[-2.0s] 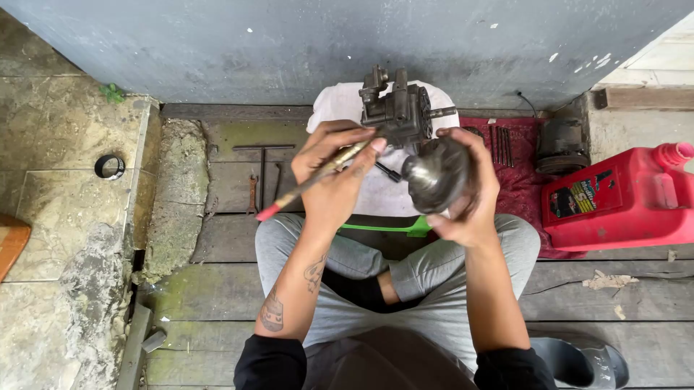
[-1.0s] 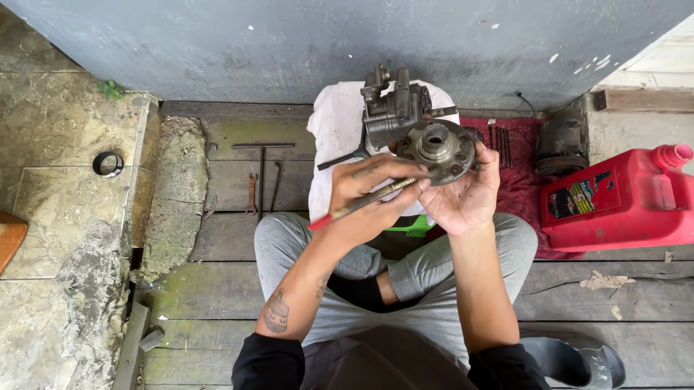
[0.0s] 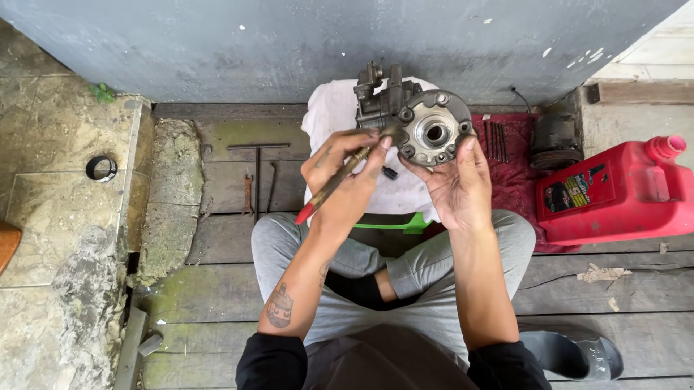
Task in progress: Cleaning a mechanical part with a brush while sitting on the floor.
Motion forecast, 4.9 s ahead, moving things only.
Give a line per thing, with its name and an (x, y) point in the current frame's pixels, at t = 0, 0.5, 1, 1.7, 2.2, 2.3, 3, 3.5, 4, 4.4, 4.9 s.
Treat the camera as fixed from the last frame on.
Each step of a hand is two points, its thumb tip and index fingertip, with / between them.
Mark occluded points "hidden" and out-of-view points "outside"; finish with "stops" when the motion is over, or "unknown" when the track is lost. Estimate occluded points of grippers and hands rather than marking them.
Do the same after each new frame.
red-tipped paintbrush: (345, 173) (375, 203) (347, 168) (387, 220) (415, 209) (415, 215) (397, 192) (411, 212) (379, 209) (395, 205) (359, 182)
round metal compressor cover: (434, 129) (441, 126) (426, 135) (440, 155) (443, 155) (442, 154) (428, 156) (434, 157) stops
left hand: (384, 139)/(376, 142) (418, 169)/(416, 173) (401, 152)/(384, 131) (422, 200)/(425, 198) (431, 193)/(435, 200) (440, 199)/(442, 201) (435, 172)/(436, 174) (441, 187)/(449, 194) (396, 172)/(406, 177) (413, 184)/(417, 193) (405, 161)/(392, 168)
right hand: (470, 142)/(454, 121) (475, 142)/(465, 120) (458, 144)/(447, 128) (497, 140)/(440, 121) (497, 130)/(443, 118) (491, 134)/(443, 122) (481, 148)/(432, 127) (476, 142)/(439, 124) (484, 129)/(432, 132) (498, 132)/(446, 130) (488, 128)/(436, 128)

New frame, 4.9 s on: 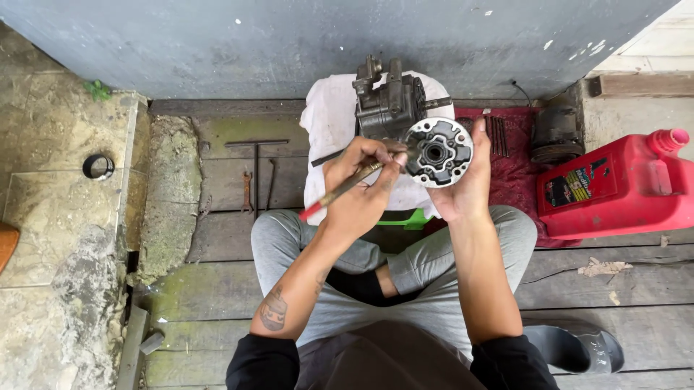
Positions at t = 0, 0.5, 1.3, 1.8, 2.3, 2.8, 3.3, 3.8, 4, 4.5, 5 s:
red-tipped paintbrush: (357, 179) (400, 189) (393, 185) (406, 210) (402, 201) (395, 228) (401, 242) (383, 214) (351, 199) (368, 184) (371, 197)
round metal compressor cover: (437, 153) (431, 158) (430, 162) (430, 157) (425, 157) (425, 155) (429, 154) (419, 156) (432, 151) (432, 158) (426, 157)
left hand: (403, 156)/(390, 163) (418, 145)/(424, 157) (405, 159)/(412, 169) (442, 187)/(441, 193) (435, 170)/(436, 178) (418, 193)/(425, 196) (428, 215)/(428, 211) (399, 176)/(410, 180) (372, 159)/(372, 174) (407, 180)/(397, 183) (399, 164)/(400, 174)
right hand: (488, 121)/(435, 122) (469, 130)/(438, 132) (471, 132)/(432, 137) (475, 135)/(438, 139) (469, 135)/(429, 135) (478, 135)/(436, 129) (482, 131)/(445, 134) (472, 128)/(417, 125) (493, 128)/(440, 121) (495, 133)/(454, 138) (496, 135)/(449, 141)

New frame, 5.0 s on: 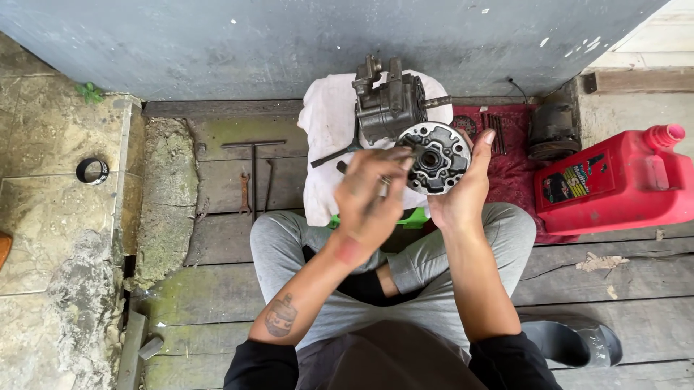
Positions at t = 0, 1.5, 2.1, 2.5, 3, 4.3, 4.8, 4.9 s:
red-tipped paintbrush: (378, 198) (396, 188) (423, 196) (413, 184) (397, 188) (345, 159) (340, 162) (349, 171)
round metal compressor cover: (433, 158) (446, 160) (441, 163) (448, 156) (443, 162) (448, 172) (444, 170) (443, 169)
left hand: (406, 165)/(407, 176) (426, 161)/(429, 165) (446, 182)/(456, 180) (458, 171)/(450, 168) (432, 179)/(437, 180) (396, 167)/(395, 154) (394, 160)/(387, 142) (407, 167)/(401, 149)
right hand: (504, 136)/(456, 142) (504, 129)/(445, 130) (498, 144)/(450, 139) (513, 146)/(461, 134) (511, 131)/(452, 134) (501, 162)/(473, 138) (501, 160)/(461, 135) (503, 158)/(461, 138)

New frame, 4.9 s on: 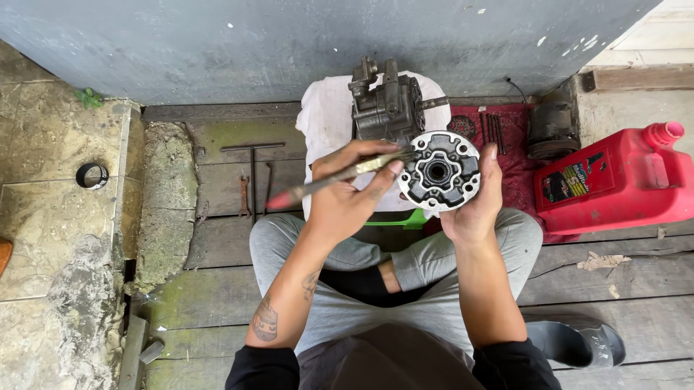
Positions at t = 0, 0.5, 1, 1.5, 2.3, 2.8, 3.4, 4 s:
red-tipped paintbrush: (344, 174) (394, 180) (380, 178) (390, 188) (395, 192) (409, 211) (389, 207) (394, 226)
round metal compressor cover: (439, 170) (442, 164) (448, 158) (440, 159) (440, 162) (437, 161) stops
left hand: (401, 170)/(395, 151) (423, 158)/(424, 153) (418, 160)/(421, 148) (412, 149)/(418, 143) (416, 146)/(427, 145) (437, 166)/(449, 161) (406, 165)/(415, 166) (420, 191)/(426, 192)
right hand: (498, 158)/(456, 138) (492, 152)/(458, 138) (500, 154)/(460, 139) (485, 153)/(443, 142) (497, 141)/(452, 140) (485, 139)/(448, 133) (492, 139)/(456, 130) (493, 137)/(454, 129)

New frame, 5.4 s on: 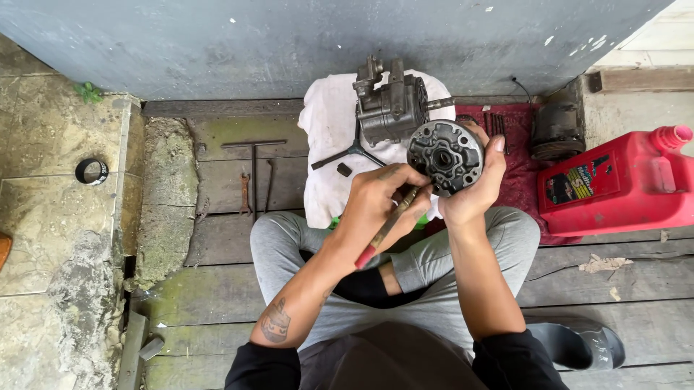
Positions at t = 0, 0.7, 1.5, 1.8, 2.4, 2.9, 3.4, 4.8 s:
red-tipped paintbrush: (396, 217) (362, 180) (388, 213) (378, 203) (393, 201) (415, 210) (416, 212) (350, 189)
round metal compressor cover: (446, 157) (441, 160) (441, 159) (442, 157) (439, 155) (431, 157) (429, 156) (418, 167)
left hand: (431, 190)/(428, 188) (413, 189)/(415, 185) (400, 171)/(409, 160) (393, 162)/(404, 156) (415, 153)/(423, 141) (437, 163)/(454, 154) (440, 176)/(457, 165) (396, 165)/(400, 155)
right hand: (505, 144)/(453, 143) (502, 146)/(453, 145) (495, 144)/(466, 133) (499, 139)/(467, 130) (491, 136)/(457, 124) (473, 136)/(439, 130) (473, 134)/(432, 135) (462, 136)/(427, 138)

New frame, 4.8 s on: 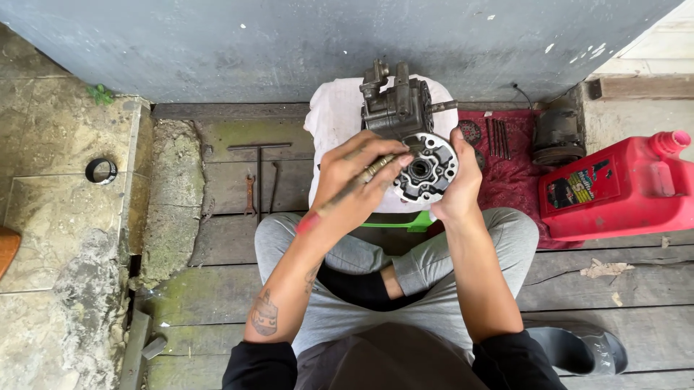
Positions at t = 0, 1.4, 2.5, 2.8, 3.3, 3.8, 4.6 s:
red-tipped paintbrush: (358, 184) (364, 215) (419, 210) (404, 231) (372, 225) (383, 231) (352, 206)
round metal compressor cover: (422, 168) (446, 162) (437, 161) (431, 161) (451, 147) (432, 155) (443, 157)
left hand: (403, 161)/(407, 152) (390, 165)/(403, 154) (453, 162)/(463, 154) (436, 191)/(452, 182) (390, 181)/(402, 174) (405, 188)/(423, 179) (393, 173)/(404, 170)
right hand: (465, 138)/(432, 140) (495, 141)/(462, 135) (477, 140)/(451, 136) (476, 134)/(436, 133) (499, 120)/(454, 121) (485, 129)/(441, 129) (496, 132)/(452, 127)

